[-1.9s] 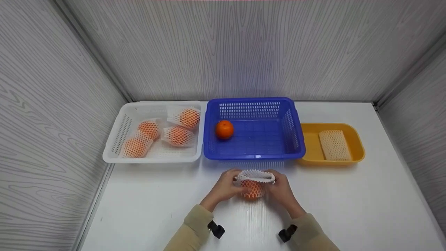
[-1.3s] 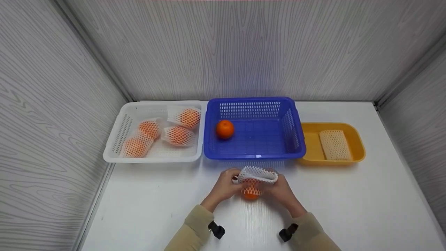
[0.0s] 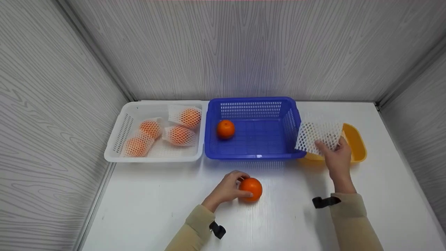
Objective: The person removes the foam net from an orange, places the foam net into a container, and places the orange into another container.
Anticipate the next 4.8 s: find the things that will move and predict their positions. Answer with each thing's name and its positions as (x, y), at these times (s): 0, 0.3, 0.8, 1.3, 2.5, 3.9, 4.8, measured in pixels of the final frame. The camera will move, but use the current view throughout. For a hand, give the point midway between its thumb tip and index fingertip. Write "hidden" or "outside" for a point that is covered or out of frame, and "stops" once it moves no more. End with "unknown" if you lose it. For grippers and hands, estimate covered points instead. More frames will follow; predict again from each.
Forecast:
orange: (250, 190) (250, 190) (251, 190) (252, 190) (252, 188) (238, 129) (243, 126)
left hand: (249, 184) (249, 183) (249, 183) (252, 186) (252, 184) (239, 125) (243, 121)
right hand: (317, 134) (328, 130) (316, 138) (311, 142) (306, 139) (301, 144) (301, 144)

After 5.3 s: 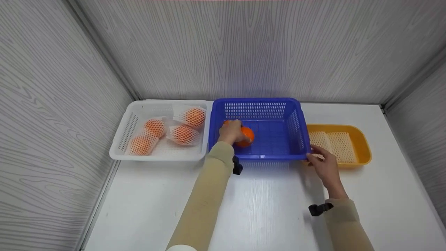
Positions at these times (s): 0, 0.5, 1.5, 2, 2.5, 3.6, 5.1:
left hand: (243, 131) (242, 134) (247, 129) (245, 124) (233, 122) (186, 124) (177, 134)
right hand: (305, 146) (305, 146) (305, 146) (306, 144) (304, 143) (258, 153) (219, 160)

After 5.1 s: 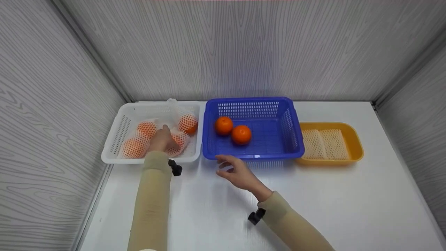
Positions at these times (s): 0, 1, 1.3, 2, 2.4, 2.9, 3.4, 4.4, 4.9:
orange: (177, 142) (173, 137) (181, 132) (221, 144) (232, 152) (246, 176) (252, 182) (251, 186) (252, 188)
white foam net: (178, 142) (175, 135) (184, 130) (222, 144) (232, 152) (246, 177) (252, 183) stops
left hand: (170, 135) (173, 129) (181, 125) (218, 137) (229, 149) (243, 173) (248, 179) stops
right hand: (213, 161) (212, 161) (215, 158) (233, 142) (240, 147) (250, 169) (255, 176) stops

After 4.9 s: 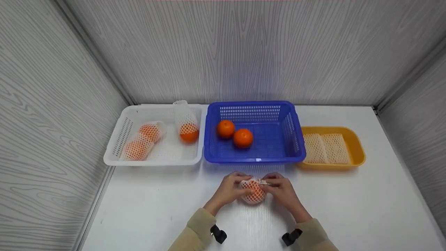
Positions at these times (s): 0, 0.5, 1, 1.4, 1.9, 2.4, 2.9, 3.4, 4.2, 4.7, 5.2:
left hand: (250, 180) (250, 181) (249, 179) (250, 182) (247, 178) (241, 176) (247, 175) (248, 182) (243, 177) (246, 176) (241, 177)

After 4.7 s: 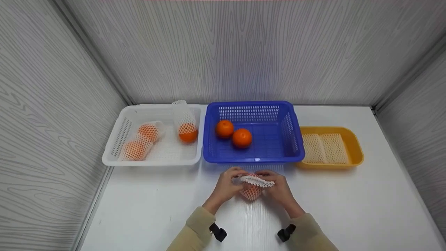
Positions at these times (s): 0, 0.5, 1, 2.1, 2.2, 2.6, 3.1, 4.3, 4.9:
white foam net: (254, 185) (253, 186) (254, 186) (254, 185) (254, 182) (260, 172) (288, 154) (333, 145) (330, 145)
left hand: (245, 176) (240, 177) (243, 177) (248, 180) (248, 180) (250, 186) stops
right hand: (253, 176) (253, 177) (253, 180) (253, 177) (253, 174) (259, 169) (292, 151) (339, 142) (325, 148)

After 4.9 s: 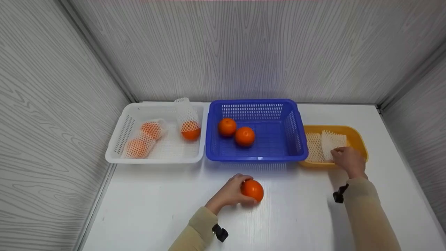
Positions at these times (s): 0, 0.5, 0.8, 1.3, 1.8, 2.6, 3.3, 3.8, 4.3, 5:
orange: (252, 191) (252, 191) (253, 187) (249, 173) (235, 144) (229, 123) (228, 137) (227, 141) (228, 144) (229, 147)
left hand: (252, 186) (253, 186) (253, 182) (249, 169) (236, 140) (229, 118) (227, 132) (226, 136) unknown
right hand: (329, 147) (327, 142) (319, 144) (306, 145) (302, 147) (303, 148) (303, 148) (303, 148) (303, 148) (299, 145)

